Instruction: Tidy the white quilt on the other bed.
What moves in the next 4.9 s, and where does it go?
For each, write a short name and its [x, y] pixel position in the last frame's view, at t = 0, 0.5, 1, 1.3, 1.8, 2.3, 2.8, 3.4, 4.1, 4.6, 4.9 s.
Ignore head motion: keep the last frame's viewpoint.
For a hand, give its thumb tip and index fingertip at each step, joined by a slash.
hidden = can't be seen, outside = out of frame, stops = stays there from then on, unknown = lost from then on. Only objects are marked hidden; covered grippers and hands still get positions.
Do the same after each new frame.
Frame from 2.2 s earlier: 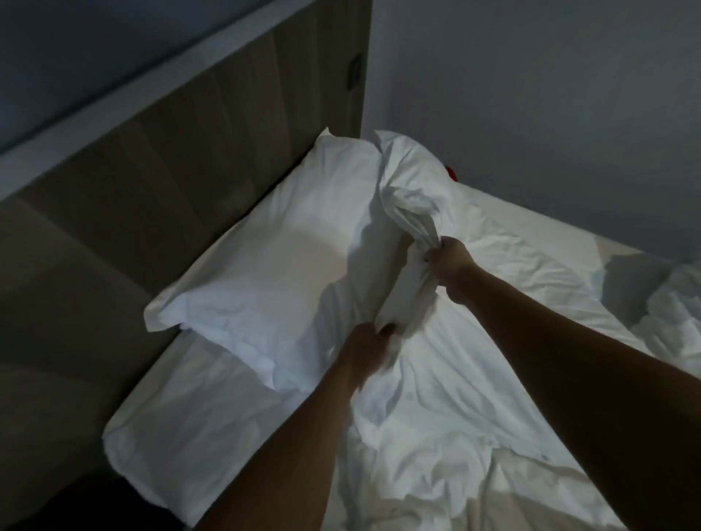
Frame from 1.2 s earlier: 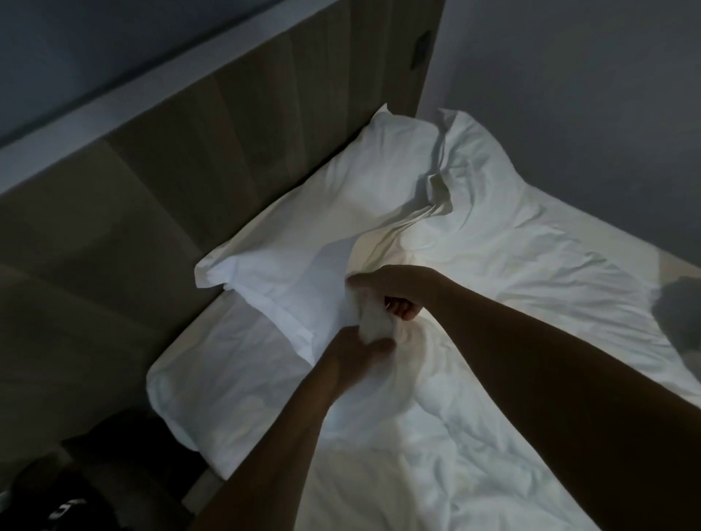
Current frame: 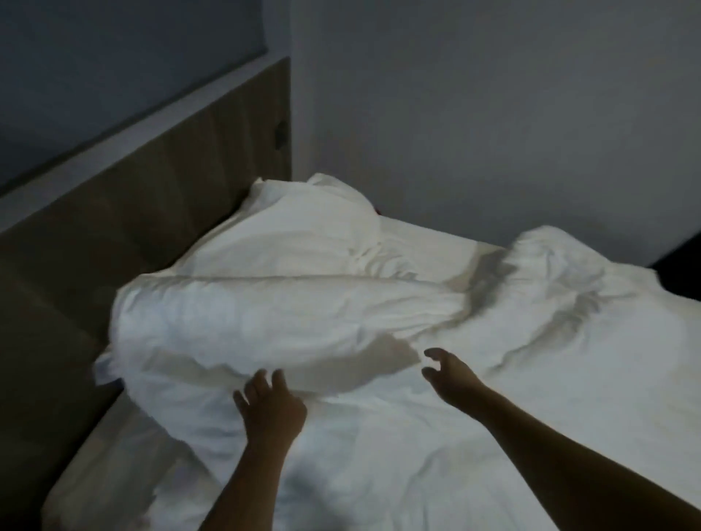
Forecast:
white quilt: [383, 339] [383, 339] [383, 339] [437, 322] [435, 347] [431, 343] [449, 352] [480, 351] [553, 410] [547, 438] [574, 448]
left hand: [291, 406]/[277, 378] [545, 454]/[539, 435] [597, 446]/[591, 399] [563, 410]/[564, 402] [576, 456]/[581, 457] [511, 463]/[498, 413] outside outside outside outside outside
right hand: [425, 370]/[427, 354] outside outside [688, 512]/[694, 473] [643, 412]/[631, 396] [566, 422]/[563, 421] outside outside outside outside outside

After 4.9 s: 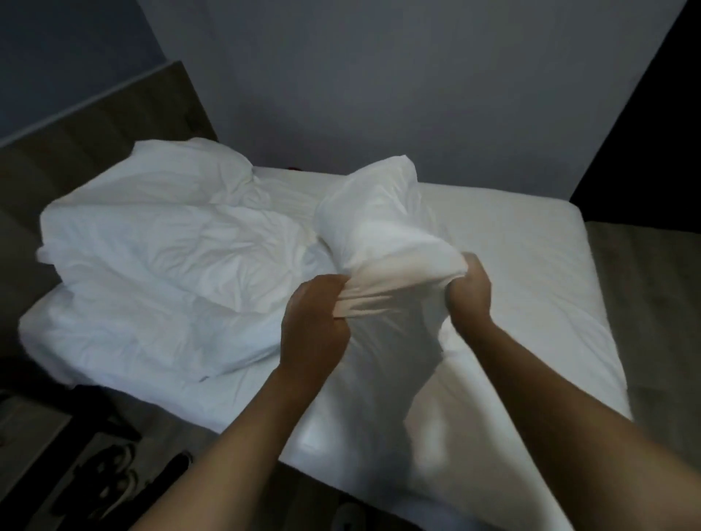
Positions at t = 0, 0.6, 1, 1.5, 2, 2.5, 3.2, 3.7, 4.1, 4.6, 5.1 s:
white quilt: [274, 274] [293, 286] [346, 323] [378, 333] [378, 333] [378, 333] [378, 333] [415, 369] [407, 372] [420, 343] [439, 327]
left hand: [330, 316]/[346, 286] [411, 338]/[423, 318] [521, 362]/[529, 354] [635, 487]/[618, 483] outside [676, 322]/[657, 325] [522, 337]/[505, 332] [547, 340]/[523, 339] [543, 350]/[543, 349] [543, 319]/[531, 319] [540, 292]/[532, 295]
right hand: [457, 264]/[448, 261] [516, 342]/[507, 349] [679, 357]/[692, 344] outside outside outside [540, 287]/[516, 278] [506, 304]/[485, 290] [473, 283]/[461, 285] [506, 262]/[496, 260] [544, 247]/[550, 246]

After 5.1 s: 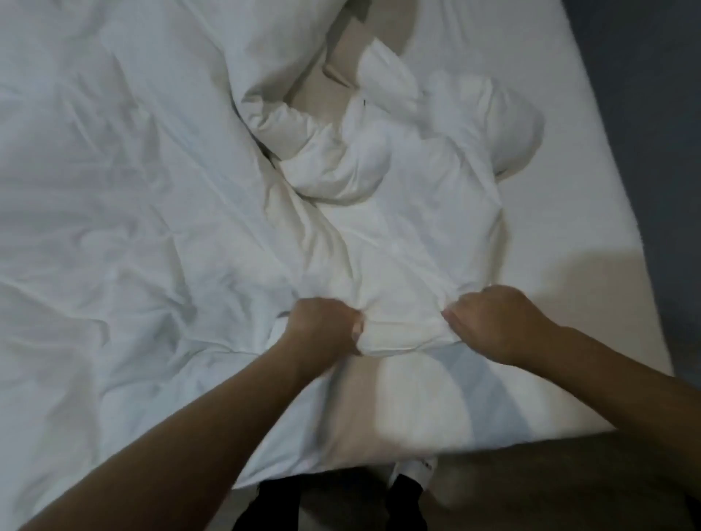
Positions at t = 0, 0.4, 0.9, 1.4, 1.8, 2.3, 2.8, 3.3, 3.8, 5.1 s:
white quilt: [230, 175] [257, 203] [293, 194] [361, 222] [361, 211] [463, 219] [279, 138] [279, 138] [279, 138] [369, 67]
left hand: [347, 326]/[348, 318] [420, 398]/[418, 339] [402, 362]/[410, 349] [486, 369]/[489, 346] [599, 380]/[576, 332] [657, 383]/[646, 368] outside outside outside/[666, 165] outside
right hand: [460, 317]/[465, 328] [486, 262]/[511, 239] [529, 332]/[536, 323] [613, 354]/[607, 292] [617, 286]/[611, 279] outside outside outside outside outside

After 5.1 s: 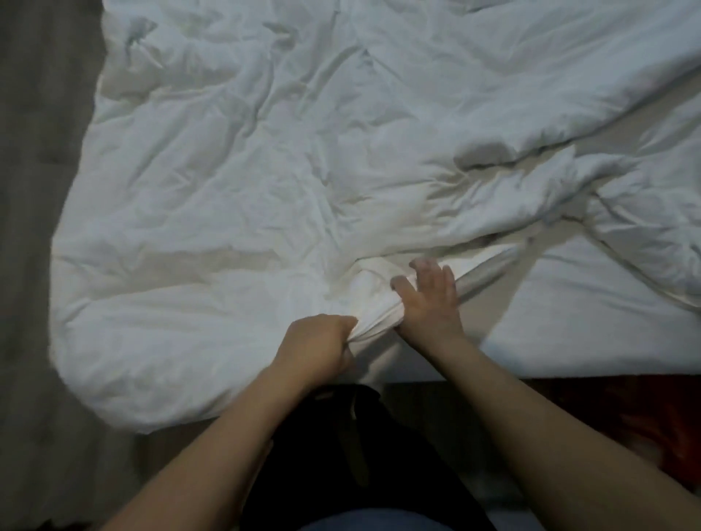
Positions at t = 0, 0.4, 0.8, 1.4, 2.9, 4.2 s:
white quilt: [361, 153] [416, 164] [438, 166] [456, 156] [505, 171] [545, 167]
left hand: [348, 347]/[346, 341] [368, 374]/[369, 329] [408, 359]/[399, 327] [548, 325]/[541, 316] outside outside
right hand: [400, 314]/[401, 286] [429, 353]/[438, 344] [517, 314]/[524, 321] [565, 286]/[553, 268] [696, 311]/outside outside

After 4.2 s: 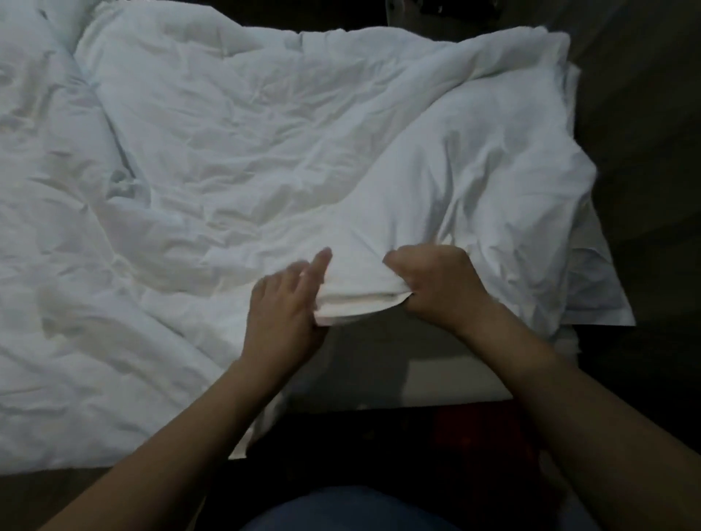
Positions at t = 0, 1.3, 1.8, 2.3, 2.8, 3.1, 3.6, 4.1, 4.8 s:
white quilt: [241, 197] [425, 174] [434, 179] [268, 234] stops
left hand: [326, 315]/[324, 258] [502, 261]/[466, 243] [576, 297]/[566, 296] [332, 291]/[326, 281] [137, 324]/[138, 304] [39, 341]/[44, 318] outside outside outside
right hand: [399, 282]/[402, 273] [583, 261]/[584, 261] [648, 325]/[666, 320] [430, 314]/[439, 278] [227, 335]/[240, 293] [126, 337]/[140, 295] outside outside outside

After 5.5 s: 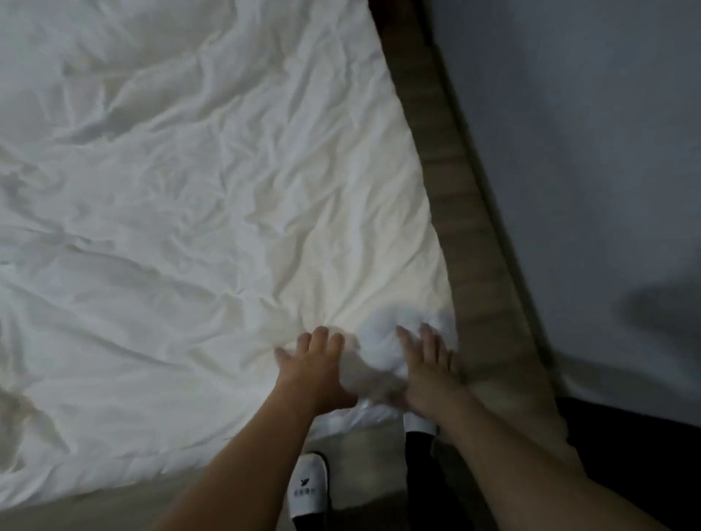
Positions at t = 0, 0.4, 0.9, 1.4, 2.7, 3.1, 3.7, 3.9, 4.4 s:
white quilt: [186, 186] [239, 232] [185, 195] [140, 149] [140, 149] [127, 199] outside outside outside
left hand: [355, 391]/[339, 331] [344, 371]/[342, 355] [293, 453]/[293, 424] [285, 459]/[290, 423] outside outside outside outside outside
right hand: [382, 390]/[401, 325] [388, 349]/[407, 335] [384, 380]/[393, 346] [374, 420]/[409, 370] outside outside outside outside outside

